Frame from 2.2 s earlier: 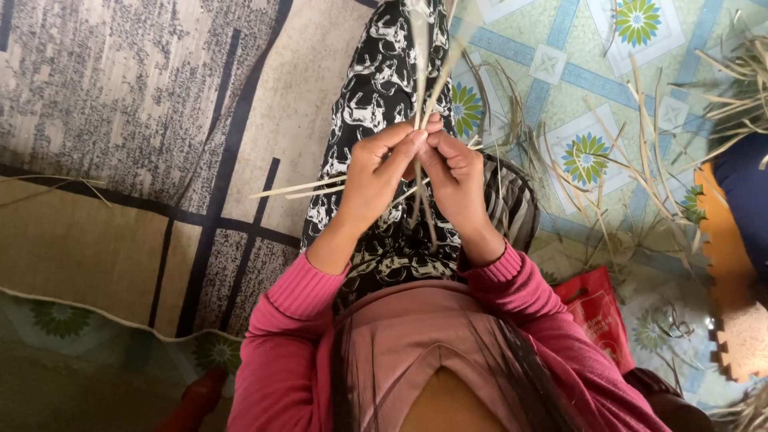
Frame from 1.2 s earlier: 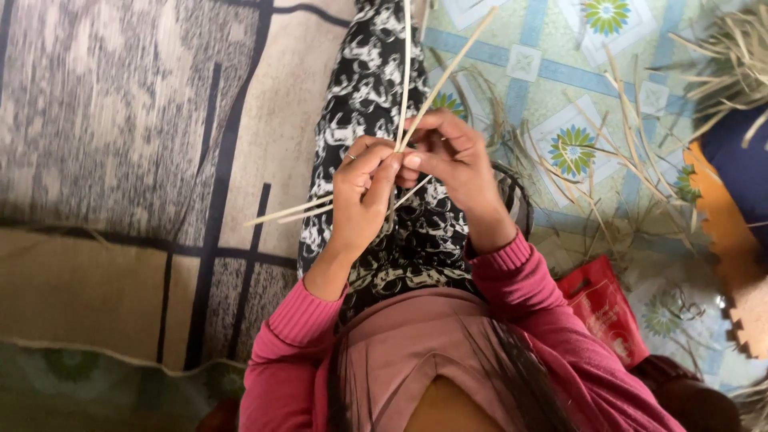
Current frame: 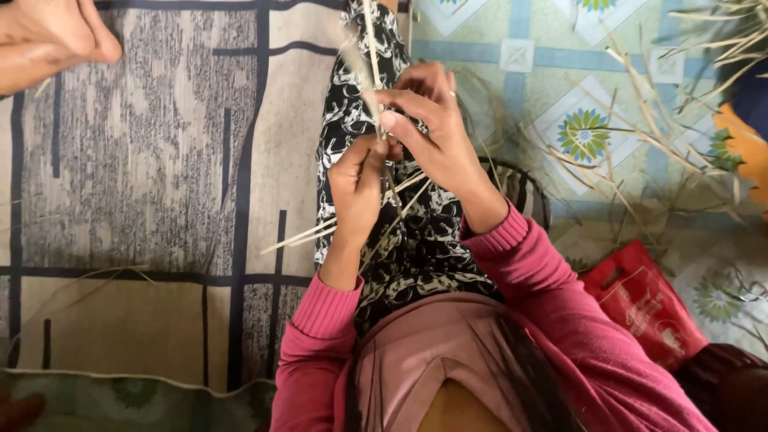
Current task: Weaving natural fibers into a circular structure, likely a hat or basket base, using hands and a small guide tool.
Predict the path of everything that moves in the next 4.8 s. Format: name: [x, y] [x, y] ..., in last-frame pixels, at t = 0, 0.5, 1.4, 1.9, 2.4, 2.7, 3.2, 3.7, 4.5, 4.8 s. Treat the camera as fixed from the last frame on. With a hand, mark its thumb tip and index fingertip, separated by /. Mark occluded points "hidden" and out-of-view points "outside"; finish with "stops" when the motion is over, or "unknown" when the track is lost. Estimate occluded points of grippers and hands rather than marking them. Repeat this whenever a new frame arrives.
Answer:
small bunch of pale fiber strips: [380, 126] [353, 158] [317, 214] [352, 175] [407, 136] [415, 142] [413, 153] [409, 152] [370, 147] [291, 144]
left hand: [384, 147]/[394, 138] [348, 152]/[367, 150] [317, 215]/[337, 209] [349, 176]/[369, 172] [402, 142]/[419, 146] [410, 150]/[426, 154] [414, 158]/[425, 163] [407, 161]/[419, 168] [366, 149]/[378, 154] [288, 146]/[297, 146]
right hand: [384, 116]/[374, 103] [366, 192]/[367, 190] [378, 195]/[379, 194] [448, 102]/[447, 100] [418, 128]/[416, 122] [418, 137]/[423, 125] [418, 151]/[426, 142] [411, 148]/[411, 141] [380, 162]/[372, 179] [394, 187]/[385, 186]

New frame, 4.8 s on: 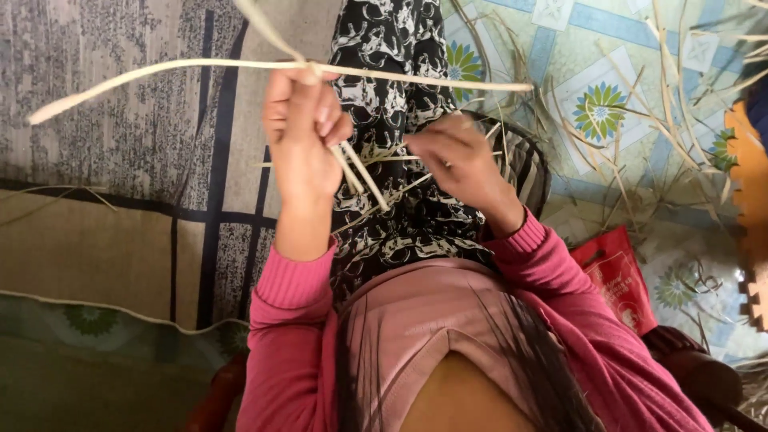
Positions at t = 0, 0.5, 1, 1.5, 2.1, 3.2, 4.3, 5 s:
small bunch of pale fiber strips: [312, 71] [374, 87] [565, 96] [687, 66] hidden hidden hidden hidden
loose pale fiber strips: [390, 158] [416, 155] [568, 96] [689, 66] hidden hidden hidden hidden
partly woven straw hat with loose strands: hidden hidden outside outside outside outside outside [393, 110]
left hand: [309, 74]/[321, 76] [371, 88]/[390, 99] [563, 130]/[567, 125] [505, 222]/[510, 210] [440, 79]/[452, 75] [529, 69]/outside [454, 46]/outside [382, 167]/[347, 125]
right hand: [417, 146]/[409, 144] [429, 166]/[431, 150] [547, 93]/[537, 103] [659, 87]/[701, 85] outside outside [495, 78]/[556, 34] [386, 153]/[400, 155]

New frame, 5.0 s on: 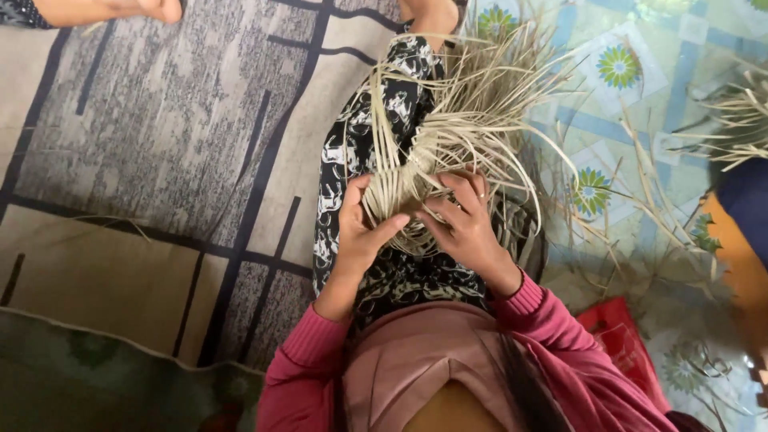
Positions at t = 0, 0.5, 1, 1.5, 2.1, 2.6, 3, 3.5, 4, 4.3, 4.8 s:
partly woven straw hat with loose strands: [420, 174] [413, 176] [423, 179] [436, 168] [447, 166] [448, 186] [438, 170] [435, 165] [423, 170] [418, 169] [431, 179]
left hand: [410, 216]/[384, 183] [388, 174]/[395, 175] [402, 173]/[403, 187] [425, 177]/[423, 170] [434, 175]/[430, 175] [403, 181]/[409, 185] [403, 153]/[415, 180] [374, 153]/[390, 186] [373, 171]/[325, 164] [378, 157]/[363, 150] [403, 181]/[401, 182]
right hand: [415, 204]/[426, 206] [453, 201]/[456, 198] [425, 202]/[427, 188] [450, 195]/[454, 191] [440, 195]/[432, 193] [355, 175]/[359, 189] [474, 63]/[442, 78] [446, 227]/[428, 223] [463, 256]/[447, 250] [441, 261]/[431, 255] [444, 254]/[442, 245]

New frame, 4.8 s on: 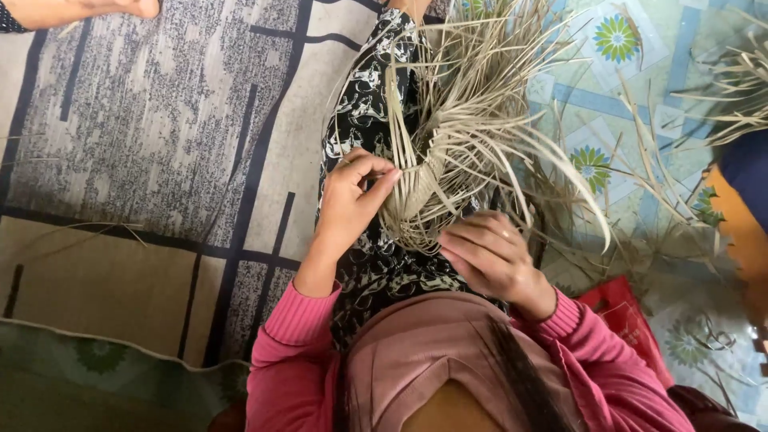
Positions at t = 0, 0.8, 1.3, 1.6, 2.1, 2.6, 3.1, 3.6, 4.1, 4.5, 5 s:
partly woven straw hat with loose strands: [426, 168] [421, 171] [424, 168] [423, 167] [430, 169] [434, 167] [441, 161] [434, 166] [422, 171] [418, 173] [421, 178]
left hand: [397, 173]/[394, 174] [393, 181]/[388, 188] [389, 166]/[389, 185] [392, 179]/[394, 190] [395, 185]/[404, 201] [400, 191]/[409, 198] [426, 181]/[428, 176] [407, 178]/[408, 187] [402, 198]/[406, 205] [402, 205]/[404, 212] [393, 202]/[400, 208]
right hand: [441, 248]/[439, 239] [415, 212]/[410, 209] [416, 203]/[417, 196] [416, 197]/[422, 186] [423, 201]/[414, 197] [437, 200]/[429, 196] [463, 164]/[459, 165] [422, 197]/[415, 191] [415, 198]/[409, 191] [408, 195]/[408, 185] [405, 216]/[400, 214]

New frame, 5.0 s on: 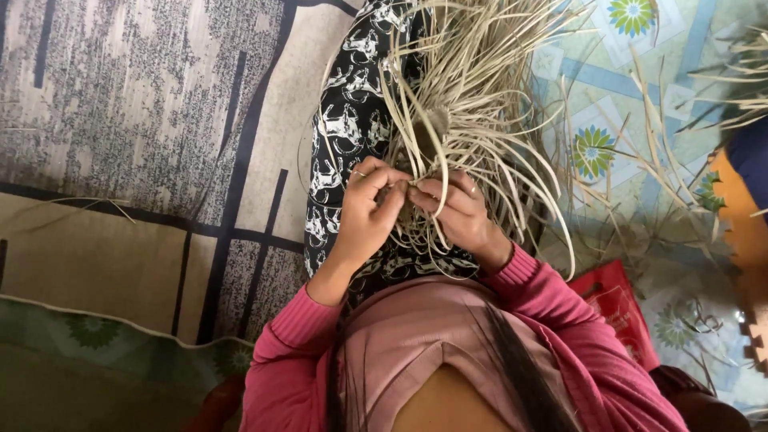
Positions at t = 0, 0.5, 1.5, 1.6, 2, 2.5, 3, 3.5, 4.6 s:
right hand: [415, 197]/[410, 195] [421, 164]/[418, 164] [418, 195]/[407, 187] [425, 185]/[414, 180] [421, 174]/[418, 160] [428, 207]/[412, 193] [418, 179]/[414, 157] [417, 206]/[406, 198] [429, 202]/[423, 194]

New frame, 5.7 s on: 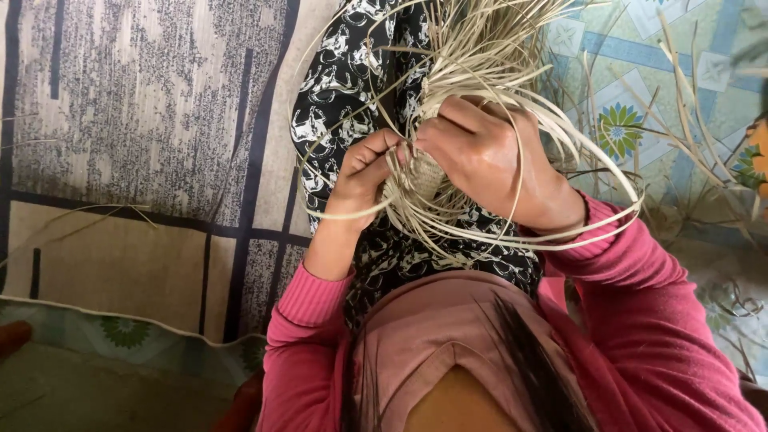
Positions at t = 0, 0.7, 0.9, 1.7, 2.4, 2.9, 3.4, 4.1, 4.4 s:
partly woven straw hat with loose strands: [430, 144] [432, 143] [436, 143] [431, 155] [434, 153] [440, 134] [440, 132] [423, 129] [424, 126]
left hand: [406, 151]/[406, 161] [407, 168]/[415, 162] [411, 168]/[415, 161] [415, 175]/[417, 176] [414, 163]/[417, 165] [431, 144]/[430, 138] [417, 146]/[419, 146] [410, 118]/[406, 132] [410, 120]/[407, 135]
right hand: [421, 130]/[429, 140] [430, 135]/[435, 145] [417, 133]/[420, 144] [427, 180]/[427, 182] [436, 186]/[435, 186] [448, 187]/[444, 187] outside [524, 371]/[494, 318] [748, 205]/[747, 127]

